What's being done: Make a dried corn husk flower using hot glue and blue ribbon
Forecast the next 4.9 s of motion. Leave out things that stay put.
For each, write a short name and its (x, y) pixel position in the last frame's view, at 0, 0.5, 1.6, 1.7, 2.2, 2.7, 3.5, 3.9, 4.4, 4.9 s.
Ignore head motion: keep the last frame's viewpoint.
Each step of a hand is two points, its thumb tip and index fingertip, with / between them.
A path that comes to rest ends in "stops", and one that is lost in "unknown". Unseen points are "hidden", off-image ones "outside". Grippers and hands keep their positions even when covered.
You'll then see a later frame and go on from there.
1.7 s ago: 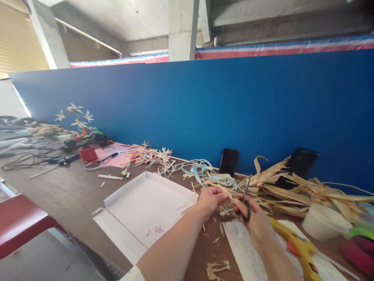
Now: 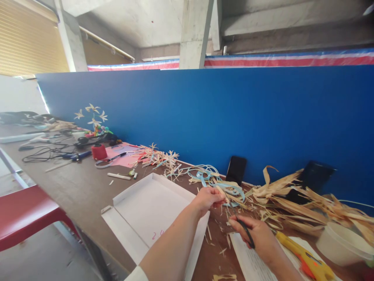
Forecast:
black-handled scissors: (240, 222) (239, 222) (237, 223) (237, 223) (237, 223) (237, 222) (250, 216) stops
small dried corn husk strip: (223, 194) (222, 193) (221, 196) (222, 196) (223, 197) (222, 197) (230, 205) (233, 208) stops
left hand: (227, 196)/(222, 199) (227, 196)/(222, 199) (226, 198)/(220, 202) (227, 198)/(219, 201) (227, 202)/(221, 204) (227, 202)/(223, 204) (233, 210)/(228, 208) (236, 213)/(231, 211) (235, 213)/(234, 208) (236, 216)/(234, 211)
right hand: (230, 220)/(229, 221) (229, 223)/(228, 219) (232, 227)/(232, 229) (232, 226)/(232, 229) (230, 225)/(229, 223) (231, 225)/(230, 225) (238, 216)/(240, 207) (238, 215)/(241, 209) (237, 216)/(237, 208) (238, 216)/(235, 210)

